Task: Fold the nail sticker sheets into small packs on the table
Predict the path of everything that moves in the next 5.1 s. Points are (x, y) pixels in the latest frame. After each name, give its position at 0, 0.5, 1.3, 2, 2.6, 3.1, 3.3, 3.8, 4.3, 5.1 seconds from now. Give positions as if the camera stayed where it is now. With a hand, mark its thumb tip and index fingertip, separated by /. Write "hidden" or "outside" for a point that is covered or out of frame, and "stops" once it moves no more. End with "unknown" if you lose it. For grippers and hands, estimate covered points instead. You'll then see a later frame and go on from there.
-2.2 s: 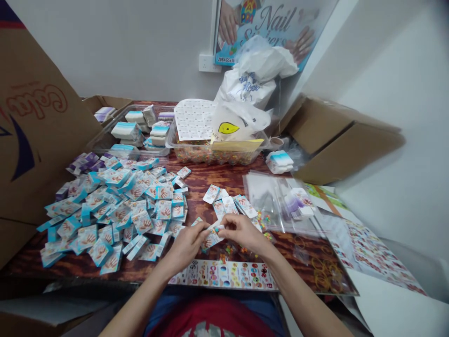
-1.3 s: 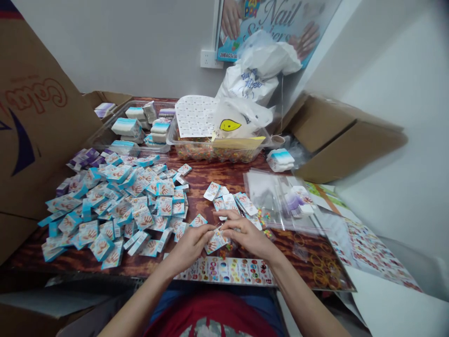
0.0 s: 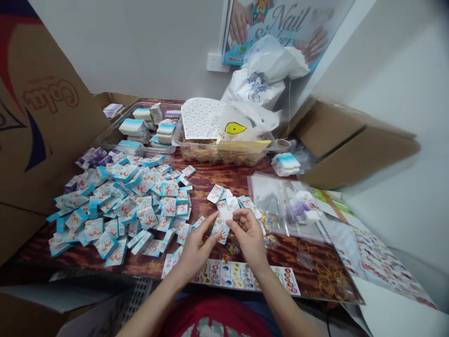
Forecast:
small blue and white nail sticker box: (221, 229) (218, 240) (218, 247) (173, 226) hidden hidden hidden hidden hidden hidden
colorful nail sticker sheet: (232, 275) (232, 275) (232, 275) (232, 275) (235, 284) (235, 285) (237, 291) (251, 297) (242, 319) outside
left hand: (220, 232)/(219, 213) (222, 238)/(216, 228) (220, 244)/(218, 224) (177, 225)/(178, 219) (204, 272)/(215, 270) (204, 269)/(209, 259) (200, 270)/(207, 256) (209, 301)/(220, 273) (223, 283)/(213, 250) (220, 290)/(229, 274)
right hand: (227, 219)/(232, 216) (224, 228)/(219, 219) (224, 234)/(222, 239) (231, 240)/(229, 241) (239, 277)/(239, 266) (241, 268)/(248, 274) (245, 279)/(250, 282) (265, 281)/(268, 286) (236, 286)/(232, 287) (229, 292)/(228, 304)

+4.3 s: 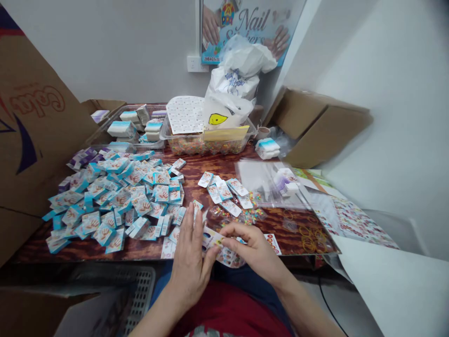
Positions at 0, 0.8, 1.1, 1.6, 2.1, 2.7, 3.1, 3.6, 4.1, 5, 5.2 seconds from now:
colorful nail sticker sheet: (219, 243) (222, 266) (218, 259) (213, 250) (216, 240) (226, 227) (227, 221) (216, 202) (217, 197) (218, 210) (229, 197)
tiny clear bag of colorful beads: hidden hidden hidden hidden hidden hidden hidden (261, 209) (242, 209) (218, 214) (230, 204)
left hand: (212, 243)/(199, 212) (209, 246)/(218, 237) (210, 240)/(213, 249) (204, 230)/(203, 244) (206, 230)/(207, 236) (213, 224)/(214, 222) (221, 223)/(223, 220) (216, 206)/(215, 214) (219, 201)/(220, 207) (212, 178)/(207, 167) (206, 178)/(200, 166)
right hand: (221, 238)/(219, 242) (219, 251)/(218, 260) (217, 236)/(214, 239) (214, 245)/(217, 248) (219, 243)/(219, 249) (226, 234)/(223, 233) (221, 233)/(219, 238) (263, 206)/(262, 208) (246, 201)/(244, 204) (221, 212)/(227, 217) (232, 201)/(233, 206)

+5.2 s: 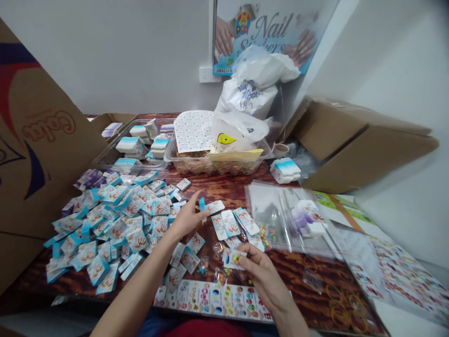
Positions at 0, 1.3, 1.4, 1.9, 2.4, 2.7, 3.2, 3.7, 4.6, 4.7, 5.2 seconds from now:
small blue and white nail sticker box: (202, 206) (199, 240) (202, 242) (207, 246) (208, 249) (212, 245) (215, 243) (214, 257) (215, 259) (213, 259) (213, 265)
colorful nail sticker sheet: (234, 259) (220, 246) (222, 245) (219, 245) (218, 247) hidden hidden hidden hidden hidden hidden
tiny clear bag of colorful beads: (236, 257) (223, 244) (224, 243) (219, 243) hidden hidden hidden hidden hidden hidden hidden
left hand: (211, 212)/(205, 195) (204, 249)/(202, 233) (206, 250)/(205, 235) (207, 255)/(209, 239) (201, 257)/(209, 241) (209, 254)/(213, 235) (214, 247)/(213, 226) (214, 256)/(213, 244) (214, 260)/(211, 241) (212, 258)/(209, 239) (210, 260)/(214, 240)
right hand: (238, 258)/(240, 259) (219, 241)/(226, 244) (219, 240)/(227, 244) (217, 242)/(225, 247) (216, 244)/(221, 254) (214, 239)/(211, 245) (221, 237)/(221, 232) (217, 245)/(221, 251) (214, 246)/(219, 253) (216, 245)/(216, 253) (216, 254)/(213, 259)

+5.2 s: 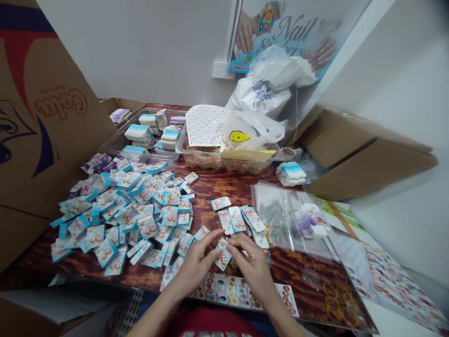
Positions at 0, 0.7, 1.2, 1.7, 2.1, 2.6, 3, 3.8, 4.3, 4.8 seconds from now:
small blue and white nail sticker box: (223, 255) (223, 255) (144, 234) hidden hidden hidden hidden hidden hidden hidden
colorful nail sticker sheet: (229, 290) (229, 290) (229, 290) (229, 290) (228, 287) (232, 287) (241, 291) (224, 293) (225, 282) (224, 267)
left hand: (223, 249)/(225, 231) (224, 248)/(229, 238) (138, 236)/(136, 223) (128, 240)/(123, 226) (134, 250)/(126, 234) (177, 262)/(183, 254) (220, 305)/(226, 310) (211, 292)/(227, 317) (221, 263)/(219, 274) (221, 258)/(227, 250)
right hand: (229, 244)/(225, 248) (230, 251)/(228, 245) (236, 249)/(233, 245) (239, 283)/(236, 285) (243, 284)/(244, 285) (245, 281)/(248, 295) (263, 300)/(260, 310) (245, 292)/(239, 300) (237, 269)/(232, 277) (227, 266)/(229, 272)

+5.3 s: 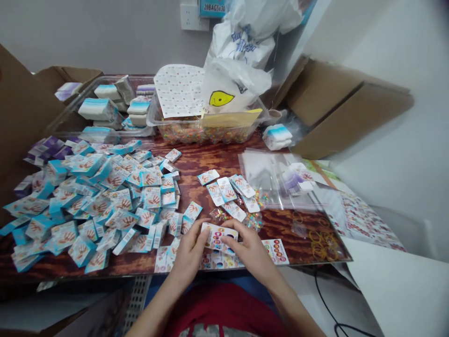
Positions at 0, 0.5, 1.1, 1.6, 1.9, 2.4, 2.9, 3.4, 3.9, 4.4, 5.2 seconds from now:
colorful nail sticker sheet: (220, 238) (220, 235) (222, 247) (210, 239) (213, 242) (214, 243) (216, 247) (216, 243) (216, 241) (219, 239) (217, 247)
left hand: (210, 228)/(212, 231) (211, 230)/(212, 235) (220, 239)/(227, 239) (211, 232)/(216, 234) (213, 235)/(215, 228) (207, 231)/(206, 235) (212, 237)/(214, 241) (213, 232)/(211, 233) (208, 224)/(206, 240) (213, 229)/(214, 234) (217, 243)/(218, 255)
right hand: (222, 235)/(220, 232) (224, 236)/(226, 227) (220, 244)/(222, 246) (218, 218)/(215, 216) (212, 235)/(207, 228) (213, 240)/(217, 242) (217, 241)/(221, 238) (223, 243)/(219, 232) (215, 237)/(220, 246) (219, 237)/(224, 244) (223, 228)/(226, 241)

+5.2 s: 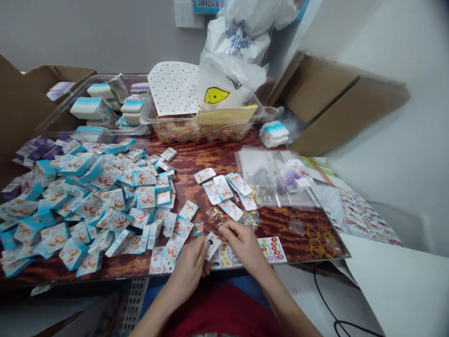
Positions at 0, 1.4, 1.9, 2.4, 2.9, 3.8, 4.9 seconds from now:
small blue and white nail sticker box: (205, 175) (205, 175) (198, 182) (202, 204) (201, 210) (213, 216) (217, 230)
colorful nail sticker sheet: (212, 246) (233, 233) (227, 238) (222, 200) (220, 211) hidden hidden
tiny clear bag of colorful beads: (217, 221) (232, 229) (226, 234) (226, 199) (223, 211) hidden hidden
left hand: (212, 242)/(213, 254) (209, 210)/(215, 197) (199, 192)/(203, 185) (194, 213)/(206, 194) (192, 220)/(204, 202) (198, 225)/(214, 208) (216, 230)/(218, 212)
right hand: (218, 227)/(222, 240) (237, 230)/(243, 235) (232, 237)/(238, 239) (231, 199)/(237, 202) (225, 210)/(234, 213) (218, 216)/(226, 221) (220, 217)/(222, 221)

